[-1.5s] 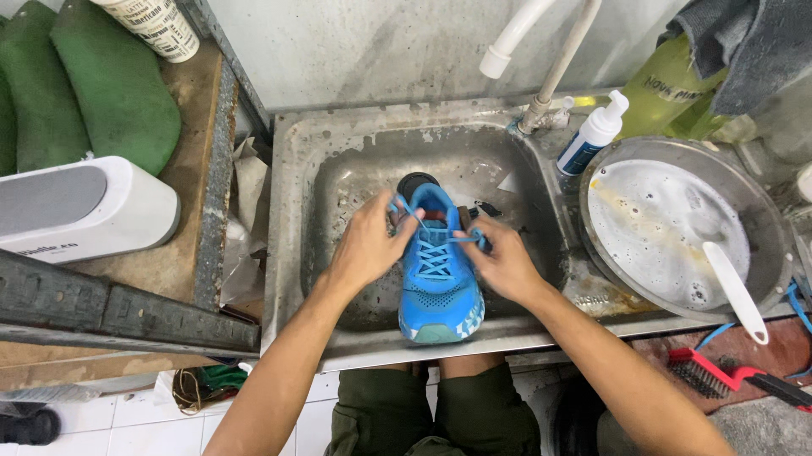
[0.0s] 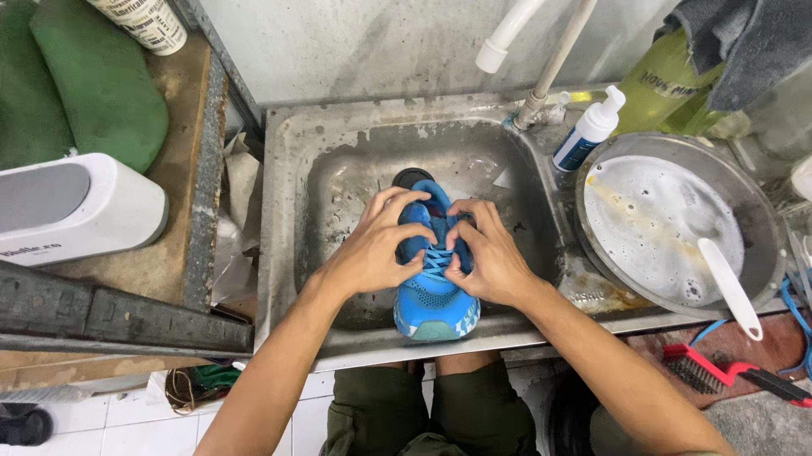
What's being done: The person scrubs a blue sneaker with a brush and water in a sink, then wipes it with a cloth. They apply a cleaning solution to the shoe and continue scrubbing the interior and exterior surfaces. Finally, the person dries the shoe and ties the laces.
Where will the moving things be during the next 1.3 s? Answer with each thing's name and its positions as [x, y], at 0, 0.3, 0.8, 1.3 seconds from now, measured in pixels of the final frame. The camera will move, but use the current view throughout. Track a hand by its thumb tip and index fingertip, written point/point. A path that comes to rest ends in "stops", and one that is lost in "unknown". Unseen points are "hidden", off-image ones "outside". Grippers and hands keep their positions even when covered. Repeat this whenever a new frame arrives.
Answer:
left hand: [420, 266]/[429, 248] [424, 258]/[430, 248] [425, 245]/[428, 239] [426, 249]/[426, 245]
right hand: [456, 263]/[455, 253] [454, 265]/[457, 257] [455, 245]/[458, 242] [455, 245]/[462, 233]

